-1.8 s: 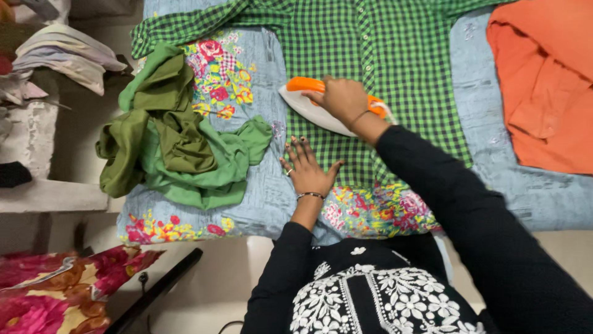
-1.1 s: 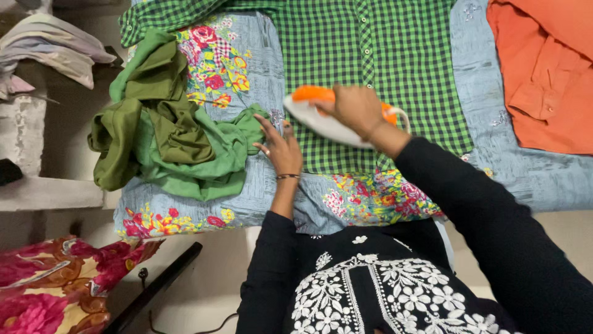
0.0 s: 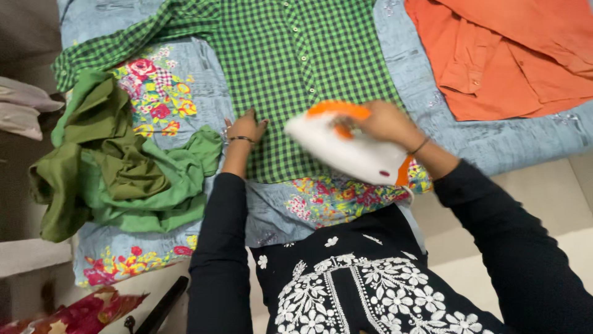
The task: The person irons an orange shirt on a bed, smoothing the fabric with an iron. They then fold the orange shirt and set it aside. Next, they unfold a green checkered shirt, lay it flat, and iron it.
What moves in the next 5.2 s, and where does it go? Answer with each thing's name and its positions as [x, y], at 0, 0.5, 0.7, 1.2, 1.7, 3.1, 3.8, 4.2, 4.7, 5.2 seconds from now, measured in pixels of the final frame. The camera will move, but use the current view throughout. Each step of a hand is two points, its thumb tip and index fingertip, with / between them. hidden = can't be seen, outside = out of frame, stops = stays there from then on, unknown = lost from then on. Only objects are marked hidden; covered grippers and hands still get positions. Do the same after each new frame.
white and orange iron: [352, 144] [350, 96] [342, 78] [349, 102] [366, 114] [409, 86] [339, 68] [326, 37] [318, 22] [316, 21]
left hand: [267, 121]/[252, 109] [325, 116]/[316, 97] [323, 121]/[317, 100] [327, 120]/[318, 101] [333, 125]/[316, 107] [341, 118]/[324, 98] [355, 144]/[356, 128] [335, 97]/[328, 112] [302, 58]/[295, 36] [297, 55]/[288, 35]
right hand: [343, 121]/[364, 123] [342, 73]/[359, 73] [335, 57]/[350, 57] [344, 80]/[362, 80] [359, 92]/[377, 92] [407, 58]/[429, 55] [340, 59]/[328, 33] [326, 25]/outside [317, 7]/outside [318, 8]/outside

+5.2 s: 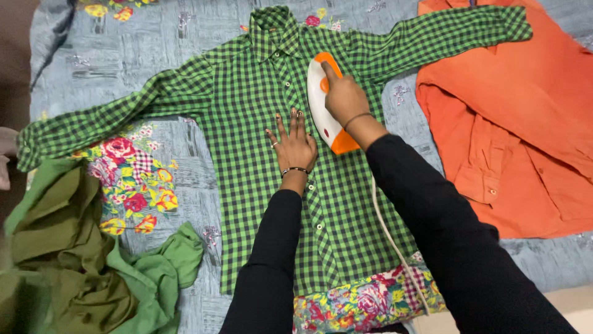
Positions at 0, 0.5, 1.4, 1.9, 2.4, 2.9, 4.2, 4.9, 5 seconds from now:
white and orange iron: [332, 103] [337, 103] [349, 84] [353, 83] [359, 70] [341, 106] [342, 105] [277, 118] [271, 102]
left hand: [307, 135]/[299, 113] [313, 142]/[300, 120] [314, 138]/[301, 117] [313, 138]/[299, 117] [314, 139]/[299, 117] [313, 139]/[299, 117] [313, 134]/[296, 112] [283, 171]/[254, 137] [285, 170]/[254, 137]
right hand: [335, 91]/[328, 64] [339, 92]/[327, 63] [351, 69]/[344, 41] [358, 74]/[353, 42] [362, 54]/[356, 25] [345, 97]/[329, 68] [344, 94]/[334, 61] [271, 102]/[259, 75] [263, 88]/[253, 60]

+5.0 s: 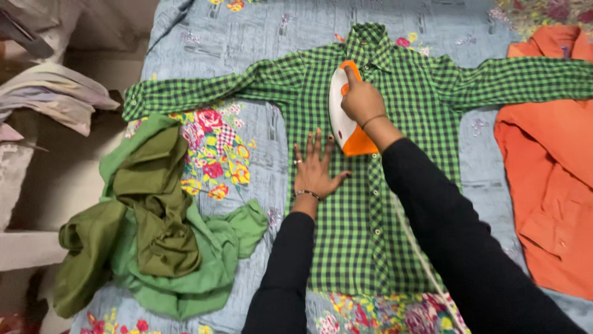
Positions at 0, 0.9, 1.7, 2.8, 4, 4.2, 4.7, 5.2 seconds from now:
white and orange iron: [352, 109] [337, 88] [332, 87] [354, 111] [340, 119] [338, 174] [331, 207] [324, 215]
left hand: [349, 173]/[330, 135] [347, 174]/[325, 136] [354, 178]/[325, 136] [355, 177]/[319, 139] [345, 169]/[311, 129] [328, 163]/[302, 135] [306, 230]/[301, 207] [312, 235]/[295, 212]
right hand: [351, 94]/[349, 68] [337, 76]/[332, 48] [330, 76]/[322, 48] [357, 97]/[347, 69] [338, 103]/[331, 75] [333, 167]/[331, 134] [330, 198]/[326, 165] [326, 208]/[318, 173]

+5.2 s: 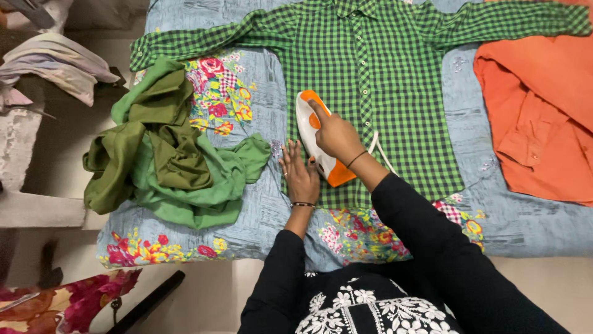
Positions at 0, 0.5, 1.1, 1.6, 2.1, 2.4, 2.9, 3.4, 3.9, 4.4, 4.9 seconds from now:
white and orange iron: [322, 137] [311, 114] [311, 121] [314, 138] [322, 138] [344, 149] [349, 157] [348, 141] [351, 90] [332, 91] [327, 155]
left hand: [313, 158]/[296, 142] [308, 162]/[291, 145] [304, 166]/[286, 150] [302, 167]/[283, 149] [298, 166]/[281, 147] [296, 165]/[281, 146] [322, 145]/[310, 126] [321, 128]/[310, 113] [318, 125]/[308, 106] [318, 122]/[303, 105] [287, 133]/[293, 118]
right hand: [323, 131]/[313, 98] [310, 109]/[304, 76] [309, 116]/[306, 84] [310, 130]/[309, 100] [316, 126]/[316, 97] [341, 135]/[341, 110] [345, 150]/[347, 118] [344, 131]/[348, 99] [351, 80]/[351, 48] [333, 84]/[328, 51] [322, 150]/[316, 118]

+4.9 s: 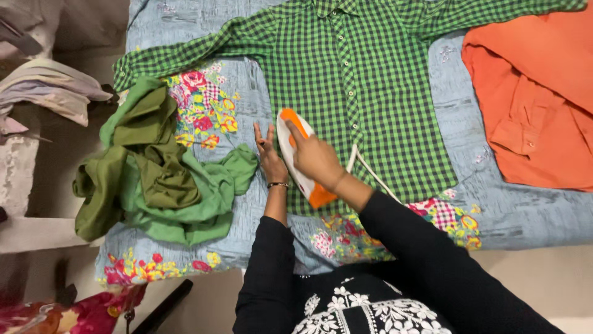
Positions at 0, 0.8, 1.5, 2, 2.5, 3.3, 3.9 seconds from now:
white and orange iron: [305, 157] [420, 176] [429, 126] [405, 128] [399, 150] [422, 145] [441, 141]
left hand: [262, 139]/[270, 123] [299, 140]/[298, 134] [402, 202]/[407, 183] [400, 213]/[406, 202] [364, 143]/[361, 123] stops
right hand: [300, 152]/[290, 120] [432, 165]/[436, 127] [428, 115]/[439, 80] [407, 116]/[410, 83] [400, 142]/[398, 107] [424, 130]/[432, 98] [443, 128]/[455, 95]

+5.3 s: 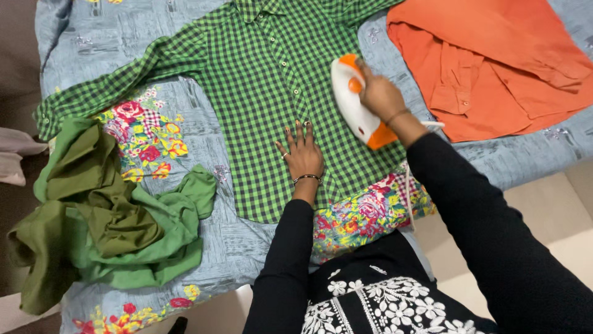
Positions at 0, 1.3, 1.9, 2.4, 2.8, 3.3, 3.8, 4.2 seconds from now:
white and orange iron: [363, 101] [333, 80] [324, 56] [314, 42] [322, 27] [344, 85] [354, 108] [399, 148]
left hand: [313, 146]/[307, 125] [307, 112]/[297, 95] [308, 114]/[298, 96] [306, 115]/[296, 97] [306, 113]/[295, 95] [303, 108]/[292, 90] [320, 137]/[312, 116] [326, 149]/[317, 131]
right hand: [366, 89]/[360, 61] [332, 68]/[321, 37] [319, 47]/[312, 14] [312, 32]/[300, 2] [322, 12]/outside [344, 74]/[347, 42] [353, 93]/[361, 56] [398, 133]/[403, 97]

